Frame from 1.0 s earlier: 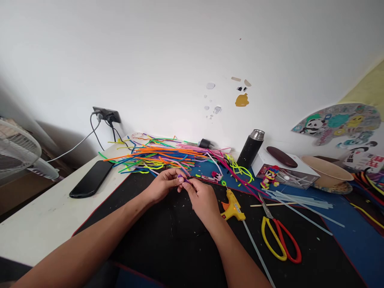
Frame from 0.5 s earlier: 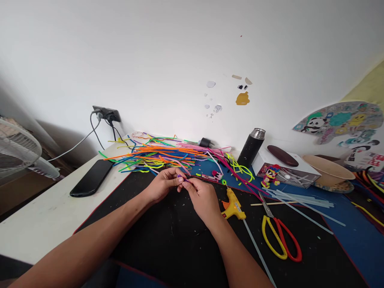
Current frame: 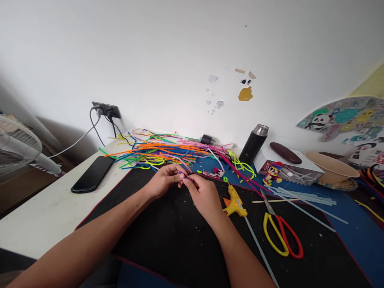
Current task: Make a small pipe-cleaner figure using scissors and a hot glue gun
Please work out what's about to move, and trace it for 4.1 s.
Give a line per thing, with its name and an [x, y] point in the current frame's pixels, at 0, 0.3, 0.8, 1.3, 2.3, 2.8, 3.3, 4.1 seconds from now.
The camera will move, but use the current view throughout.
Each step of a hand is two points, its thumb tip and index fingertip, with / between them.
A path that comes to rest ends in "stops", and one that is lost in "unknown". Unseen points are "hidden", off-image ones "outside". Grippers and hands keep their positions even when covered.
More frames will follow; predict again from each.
left hand: [186, 176]/[185, 176] [185, 173]/[185, 173] [188, 175]/[186, 174] [187, 175]/[186, 175] [188, 171]/[187, 172] [189, 173]/[187, 173] [185, 172]/[190, 165] [187, 172]/[189, 168]
right hand: [185, 178]/[183, 183] [186, 178]/[186, 172] [189, 176]/[182, 175] [188, 176]/[182, 174] [187, 177]/[185, 172] [187, 177]/[185, 173] [190, 172]/[185, 181] [189, 175]/[186, 172]

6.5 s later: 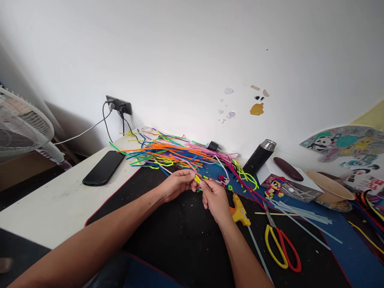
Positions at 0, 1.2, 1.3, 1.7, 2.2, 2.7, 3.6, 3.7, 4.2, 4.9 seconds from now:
yellow, purple and pink pipe-cleaner body: [198, 180] [198, 180] [197, 180] [198, 180] [198, 178] [196, 173] [199, 178] [199, 181] [200, 184] [190, 168]
left hand: [197, 174]/[199, 178] [199, 172]/[200, 179] [198, 172]/[200, 179] [198, 172]/[198, 181] [201, 179]/[198, 183] [198, 173]/[197, 178] [202, 177]/[203, 165] [202, 178]/[204, 167] [204, 185]/[207, 174] [190, 166]/[190, 165]
right hand: [200, 180]/[194, 183] [198, 180]/[193, 187] [198, 181]/[193, 187] [199, 180]/[194, 187] [199, 179]/[194, 189] [212, 172]/[204, 177] [208, 168]/[202, 171] [204, 170]/[200, 175] [202, 172]/[200, 180] [206, 169]/[202, 176]

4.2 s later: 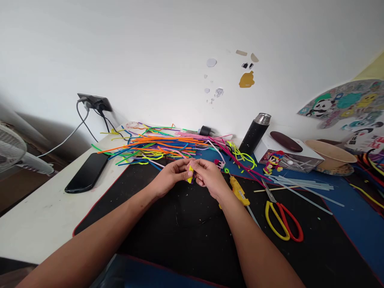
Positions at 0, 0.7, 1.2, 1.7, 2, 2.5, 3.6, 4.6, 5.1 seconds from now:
yellow, purple and pink pipe-cleaner body: [190, 173] [177, 158] [184, 162] [183, 162] [184, 163] [187, 163] [180, 160] [182, 162] [183, 164]
left hand: [195, 173]/[198, 161] [177, 156]/[178, 154] [185, 161]/[186, 154] [186, 162]/[186, 154] [187, 164]/[187, 158] [187, 164]/[186, 162] [182, 160]/[182, 160] [187, 164]/[183, 164] [187, 164]/[184, 165]
right hand: [190, 160]/[190, 168] [194, 155]/[193, 164] [190, 158]/[191, 166] [188, 161]/[188, 167] [185, 165]/[184, 166] [188, 164]/[185, 164] [217, 157]/[213, 158] [221, 164]/[219, 161] [220, 165]/[220, 163]

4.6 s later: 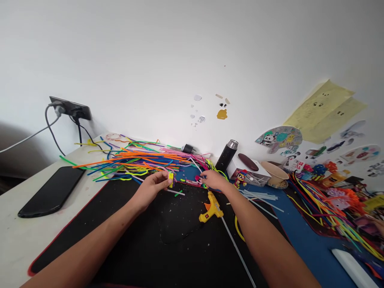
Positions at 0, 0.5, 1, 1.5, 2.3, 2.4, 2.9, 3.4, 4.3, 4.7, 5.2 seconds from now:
yellow, purple and pink pipe-cleaner body: [171, 178] [172, 180] [173, 184] [170, 179] [173, 184] [173, 184] [174, 186] [173, 185] [177, 190] stops
pink and white pipe-cleaner figure head: [200, 179] [200, 179] [196, 176] [178, 178] [179, 185] [180, 185] [181, 188] [185, 180] [181, 176] stops
left hand: [175, 180]/[170, 180] [176, 181]/[171, 182] [176, 183]/[175, 183] [171, 178]/[171, 178] [175, 182]/[176, 181] [176, 183]/[175, 181] [178, 185]/[177, 184] [177, 183]/[176, 185] [181, 189]/[179, 189] stops
right hand: [201, 180]/[199, 177] [200, 181]/[200, 179] [198, 179]/[198, 175] [177, 179]/[177, 175] [180, 181]/[179, 180] [181, 181]/[180, 180] [181, 181]/[181, 184] [188, 174]/[189, 178] [184, 170]/[184, 173] stops

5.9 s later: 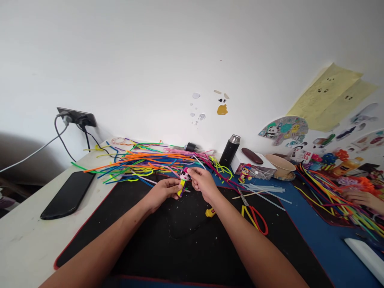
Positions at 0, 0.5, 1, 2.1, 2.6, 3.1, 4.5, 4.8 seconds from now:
pink and white pipe-cleaner figure head: [185, 174] [185, 174] [185, 175] [196, 172] [209, 174] [204, 174] stops
left hand: [186, 187]/[185, 187] [186, 187]/[185, 187] [186, 187]/[185, 187] [186, 187]/[185, 188] [183, 183]/[180, 183] [184, 183]/[183, 183] [179, 179]/[180, 176] [181, 181]/[180, 182]
right hand: [186, 169]/[188, 172] [186, 169]/[187, 172] [187, 169]/[187, 172] [197, 165]/[198, 170] [208, 169]/[209, 172] [203, 170]/[203, 174] [182, 178]/[181, 182] [183, 181]/[182, 185]

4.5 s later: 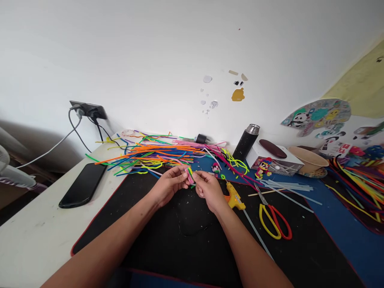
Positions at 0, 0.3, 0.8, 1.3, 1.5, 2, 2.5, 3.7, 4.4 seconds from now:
yellow, purple and pink pipe-cleaner body: [190, 176] [191, 178] [192, 175] [193, 175] [190, 176] [190, 177] [187, 177] [189, 193] [187, 193]
left hand: [190, 174]/[190, 171] [192, 176]/[191, 177] [188, 170]/[189, 174] [187, 170]/[189, 172] [189, 172]/[191, 175] [191, 175]/[191, 176] [190, 174]/[189, 177] [187, 191]/[196, 186] [154, 153]/[154, 150]
right hand: [193, 173]/[192, 177] [194, 176]/[193, 180] [195, 177]/[192, 182] [195, 177]/[194, 185] [192, 179]/[190, 184] [191, 180]/[190, 184] [191, 180]/[189, 185] [196, 175]/[194, 180] [202, 157]/[205, 166]

